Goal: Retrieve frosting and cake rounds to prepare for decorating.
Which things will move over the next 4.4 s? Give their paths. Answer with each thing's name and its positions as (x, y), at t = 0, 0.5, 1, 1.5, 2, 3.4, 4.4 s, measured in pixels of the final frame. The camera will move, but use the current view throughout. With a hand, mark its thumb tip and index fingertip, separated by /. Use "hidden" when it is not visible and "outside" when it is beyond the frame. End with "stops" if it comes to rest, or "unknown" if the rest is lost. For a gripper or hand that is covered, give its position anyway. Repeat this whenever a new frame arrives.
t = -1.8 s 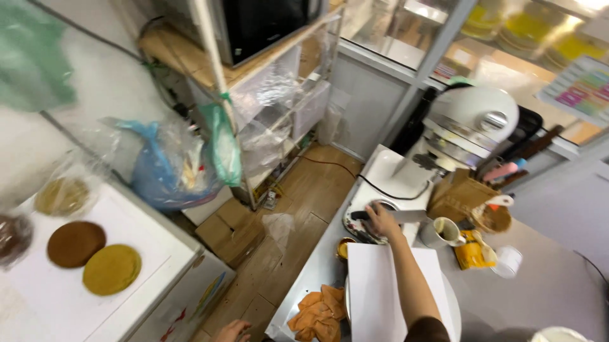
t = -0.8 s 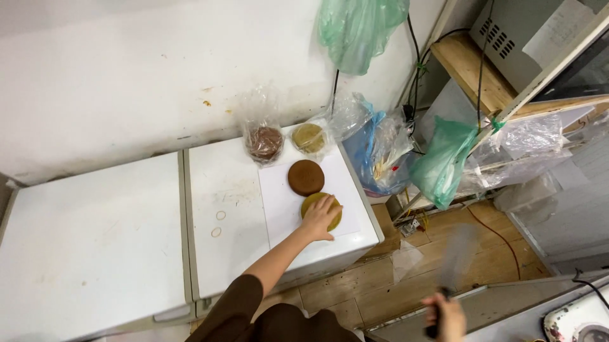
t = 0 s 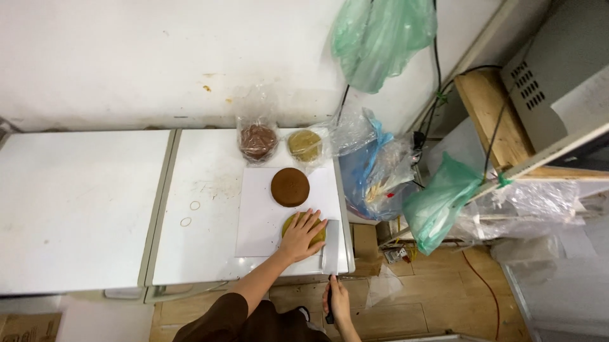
black-handled cake knife: (331, 265) (326, 257) (314, 263) (330, 260) (339, 264) (339, 265) (319, 247)
unwrapped green cake round: (304, 232) (303, 230) (303, 228) (306, 230) (306, 229) (304, 228) (303, 218)
left hand: (324, 243)/(325, 219) (322, 238)/(320, 214) (321, 234)/(318, 211) (317, 224)/(309, 204) (321, 241)/(317, 216) (324, 238)/(316, 208) (316, 220)/(291, 202)
right hand: (335, 275)/(327, 288) (328, 265)/(322, 281) (312, 272)/(307, 285) (329, 259)/(328, 275) (341, 271)/(344, 289) (343, 269)/(348, 288) (319, 256)/(317, 271)

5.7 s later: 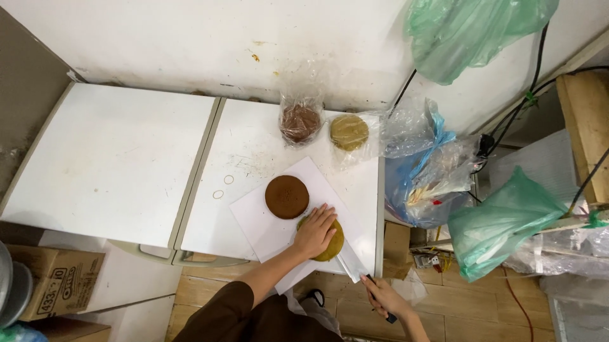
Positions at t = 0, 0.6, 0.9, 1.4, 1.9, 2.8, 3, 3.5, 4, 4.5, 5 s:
black-handled cake knife: (359, 273) (337, 265) (351, 263) (371, 262) (348, 270) (349, 254) (355, 266) (325, 271) (325, 265) (372, 273) (379, 286)
unwrapped green cake round: (321, 237) (321, 236) (327, 236) (330, 227) (332, 225) (323, 229) (321, 230) (321, 226) (319, 221) (318, 220) (314, 218)
unwrapped brown cake round: (286, 197) (286, 197) (286, 197) (286, 197) (286, 197) (286, 197) (286, 197) (286, 197) (286, 197) (286, 197) (265, 212)
left hand: (335, 229)/(335, 215) (336, 228)/(335, 212) (341, 230)/(334, 205) (347, 250)/(351, 222) (350, 244)/(354, 218) (344, 240)/(342, 214) (340, 237)/(341, 216) (339, 227)/(338, 210) (341, 237)/(328, 190) (339, 243)/(334, 198) (286, 231)/(273, 188)
right hand: (363, 276)/(374, 296) (337, 262)/(341, 282) (348, 263)/(354, 281) (371, 265)/(380, 283) (349, 273)/(346, 293) (348, 250)/(353, 268) (358, 268)/(366, 288) (324, 275)/(325, 296) (325, 270)/(323, 281) (370, 286)/(362, 302) (373, 303)/(367, 317)

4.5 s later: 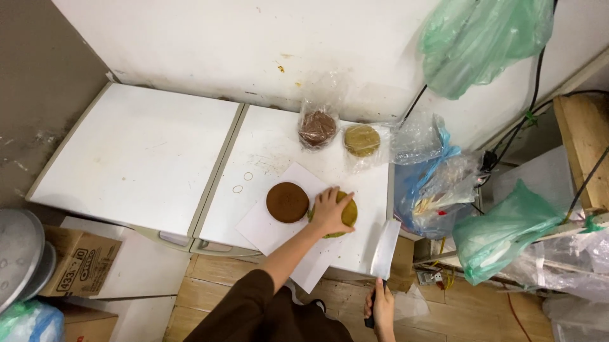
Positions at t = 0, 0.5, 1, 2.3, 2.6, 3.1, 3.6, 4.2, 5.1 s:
black-handled cake knife: (383, 266) (387, 282) (336, 264) (329, 246) (324, 260) (300, 238) (305, 238) (297, 253) (291, 239)
unwrapped brown cake round: (287, 202) (286, 200) (272, 222) (272, 223) (272, 224) (270, 220) (274, 219) stops
left hand: (354, 234)/(351, 193) (303, 221)/(294, 180) (289, 238)/(273, 202) (277, 163)/(272, 175) (288, 233)/(280, 192) (287, 226)/(269, 197) (271, 204)/(270, 195) (270, 204)/(269, 197) (276, 231)/(260, 209)
right hand: (380, 278)/(372, 292) (381, 298)/(375, 311) (339, 277)/(335, 289) (340, 276)/(346, 272) (333, 277)/(329, 279) (304, 253)/(302, 257) (308, 253)/(304, 260) (300, 267)/(296, 275) (293, 251)/(290, 255)

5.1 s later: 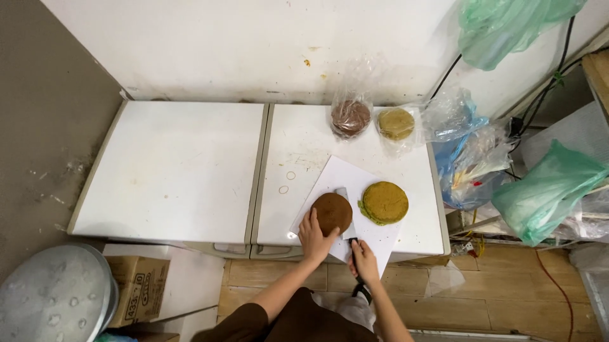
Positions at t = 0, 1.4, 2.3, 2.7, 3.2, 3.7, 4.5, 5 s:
black-handled cake knife: (349, 231) (355, 257) (348, 246) (351, 260) (352, 234) (350, 257) (332, 242) (370, 249)
left hand: (334, 226)/(313, 207) (318, 203)/(310, 190) (328, 249)/(317, 208) (327, 244)/(307, 214) (323, 230)/(306, 201) (333, 235)/(325, 195) (340, 227)/(317, 195) (328, 205)/(307, 178)
right hand: (355, 243)/(350, 246) (361, 274)/(357, 273) (351, 260)/(346, 263) (354, 272)/(349, 277) (355, 248)/(351, 252) (353, 273)/(348, 275) (332, 252)/(329, 255) (373, 273)/(370, 269)

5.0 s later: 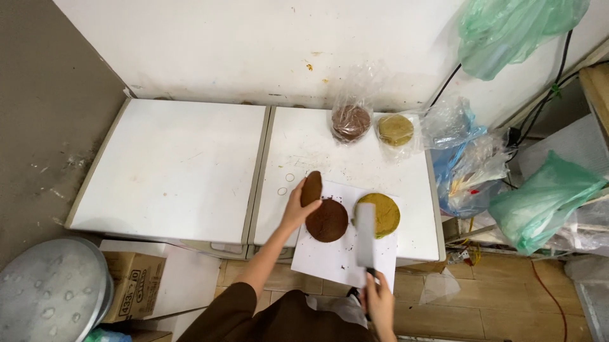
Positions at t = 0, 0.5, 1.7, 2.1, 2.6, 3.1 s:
black-handled cake knife: (367, 253) (439, 240) (397, 136) (402, 141) (406, 150) (406, 150)
unwrapped green cake round: (379, 215) (379, 215) (379, 215) (379, 215) (364, 162) (374, 204)
unwrapped brown cake round: (321, 209) (326, 215) (321, 166) stops
white paper sheet: (344, 242) (358, 239) (345, 183) (348, 188) stops
left hand: (325, 206)/(306, 179) (342, 242)/(340, 203) (340, 213)/(342, 194) (354, 193)/(349, 172) (377, 181)/(380, 145) (373, 229)/(392, 191)
right hand: (368, 276)/(366, 272) (435, 258)/(435, 255) (394, 163)/(402, 144) (401, 183)/(403, 172) (407, 300)/(408, 295) (392, 296)/(389, 292)

